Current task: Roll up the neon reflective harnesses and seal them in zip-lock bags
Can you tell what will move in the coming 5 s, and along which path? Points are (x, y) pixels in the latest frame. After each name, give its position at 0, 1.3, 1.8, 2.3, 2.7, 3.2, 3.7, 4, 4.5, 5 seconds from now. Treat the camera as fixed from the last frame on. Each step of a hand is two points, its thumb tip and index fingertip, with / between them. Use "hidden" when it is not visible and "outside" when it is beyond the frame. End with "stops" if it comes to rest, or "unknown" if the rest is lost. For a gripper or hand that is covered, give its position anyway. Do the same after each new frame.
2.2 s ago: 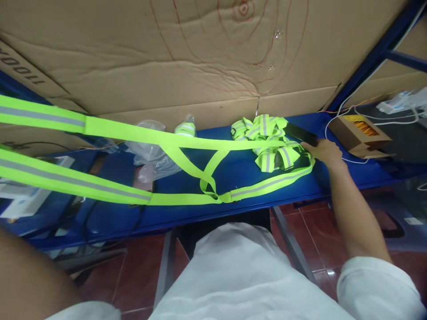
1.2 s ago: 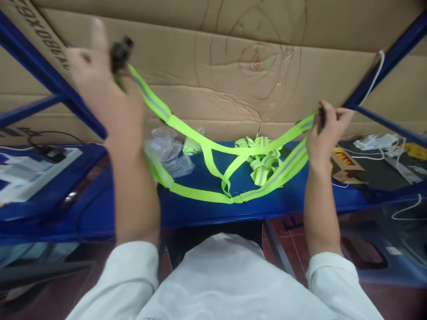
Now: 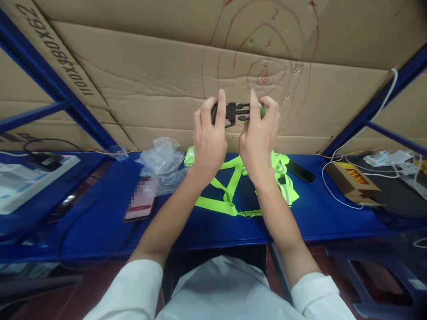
neon reflective harness with black buckle: (230, 178) (228, 169) (232, 162) (233, 162) (230, 166) (230, 166) (228, 163) (224, 163) (218, 174) (225, 172)
left hand: (220, 121)/(225, 94) (234, 126)/(226, 98) (230, 121)/(218, 92) (239, 134)/(236, 121) (233, 129)/(226, 115) (237, 133)/(234, 130) (236, 131)/(236, 126) (234, 137)/(233, 129) (235, 155)/(236, 141) (240, 160)/(242, 146)
right hand: (243, 120)/(250, 84) (230, 134)/(234, 99) (245, 118)/(235, 117) (251, 105)/(237, 118) (238, 131)/(238, 129) (240, 115)/(234, 125) unknown

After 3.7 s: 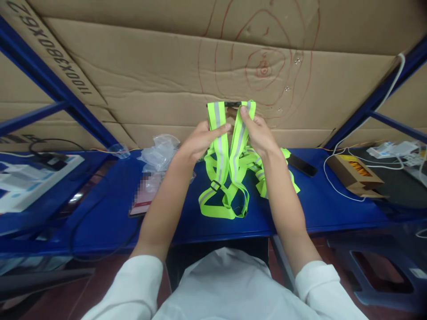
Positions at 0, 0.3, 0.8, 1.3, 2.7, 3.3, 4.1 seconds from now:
neon reflective harness with black buckle: (228, 158) (224, 158) (219, 169) (226, 167) (224, 172) (235, 159) (239, 144)
left hand: (235, 125)/(235, 120) (234, 131)/(233, 124) (235, 149)/(236, 136) (240, 155)/(242, 140) (243, 160)/(244, 150) (252, 165)/(255, 157) (253, 160)/(256, 152)

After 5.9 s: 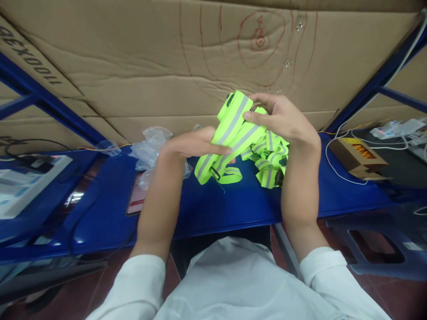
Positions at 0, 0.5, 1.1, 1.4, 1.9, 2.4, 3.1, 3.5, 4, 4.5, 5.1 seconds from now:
neon reflective harness with black buckle: (232, 133) (225, 136) (238, 132) (237, 125) (237, 125) (231, 135) (235, 136) (237, 121) (252, 111) (252, 112) (232, 118)
left hand: (237, 157)/(239, 156) (235, 147)/(234, 148) (247, 153)/(251, 143) (241, 153)/(250, 140) (242, 149)/(244, 136) (242, 147)/(243, 135) (245, 147)/(247, 136) (244, 136)/(247, 136) (250, 154)/(250, 134) (206, 133)/(230, 106) (245, 149)/(246, 133)
right hand: (241, 117)/(240, 111) (229, 113)/(223, 115) (233, 114)/(235, 109) (236, 88)/(238, 108) (241, 88)/(236, 101) (235, 98)/(224, 109) (226, 136)/(222, 104) (232, 114)/(230, 87) (259, 82)/(257, 90) (244, 99)/(247, 79) (227, 106)/(226, 82)

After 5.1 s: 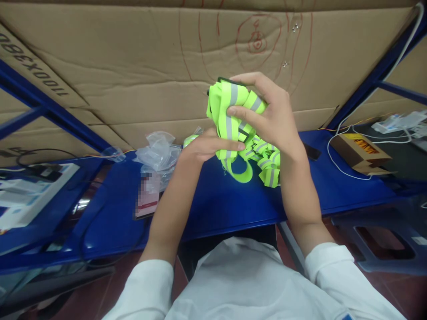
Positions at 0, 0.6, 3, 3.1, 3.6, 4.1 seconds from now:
neon reflective harness with black buckle: (234, 120) (231, 126) (220, 113) (220, 113) (225, 131) (238, 127)
left hand: (247, 149)/(247, 134) (242, 147)/(245, 125) (196, 115)/(214, 82) (202, 118)/(214, 82) (237, 153)/(233, 87) (245, 144)/(244, 102)
right hand: (228, 109)/(226, 86) (231, 94)/(233, 97) (232, 79)/(225, 99) (232, 79)/(227, 99) (221, 101)/(219, 115) (232, 101)/(228, 113)

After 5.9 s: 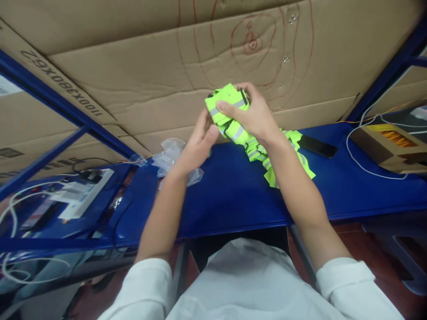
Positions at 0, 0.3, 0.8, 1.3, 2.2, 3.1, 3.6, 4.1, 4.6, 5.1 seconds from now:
neon reflective harness with black buckle: (229, 112) (226, 120) (246, 162) (241, 173) (240, 175) (236, 171) (239, 177) (240, 178) (241, 176) (235, 174)
clear zip-lock bag: (190, 177) (191, 172) (219, 170) (211, 177) (204, 181) (202, 179) (206, 180) (205, 181) (206, 179) (206, 185)
right hand: (211, 97)/(229, 92) (210, 120)/(224, 104) (235, 165)/(241, 151) (235, 162)/(239, 157) (236, 158)/(237, 161) (239, 150)/(244, 150) (236, 160)/(238, 158) (235, 158)/(238, 159) (235, 147)/(239, 158) (235, 156)/(235, 160)

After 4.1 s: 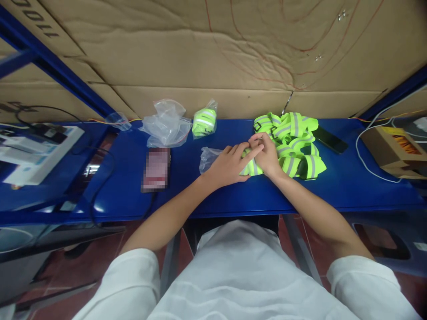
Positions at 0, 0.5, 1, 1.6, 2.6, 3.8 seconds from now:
neon reflective harness with black buckle: (252, 163) (256, 161) (249, 158) (249, 158) (252, 156) (232, 149)
clear zip-lock bag: (215, 160) (219, 158) (220, 165) (219, 167) (223, 164) (214, 158)
left hand: (246, 175)/(261, 146) (247, 171)/(266, 151) (254, 176)/(251, 136) (255, 179)/(255, 139) (249, 166)/(253, 143) (240, 153)/(231, 124)
right hand: (251, 139)/(253, 140) (257, 125)/(255, 140) (253, 137)/(250, 141) (254, 136)/(252, 142) (258, 131)/(250, 143) (238, 152)/(233, 154)

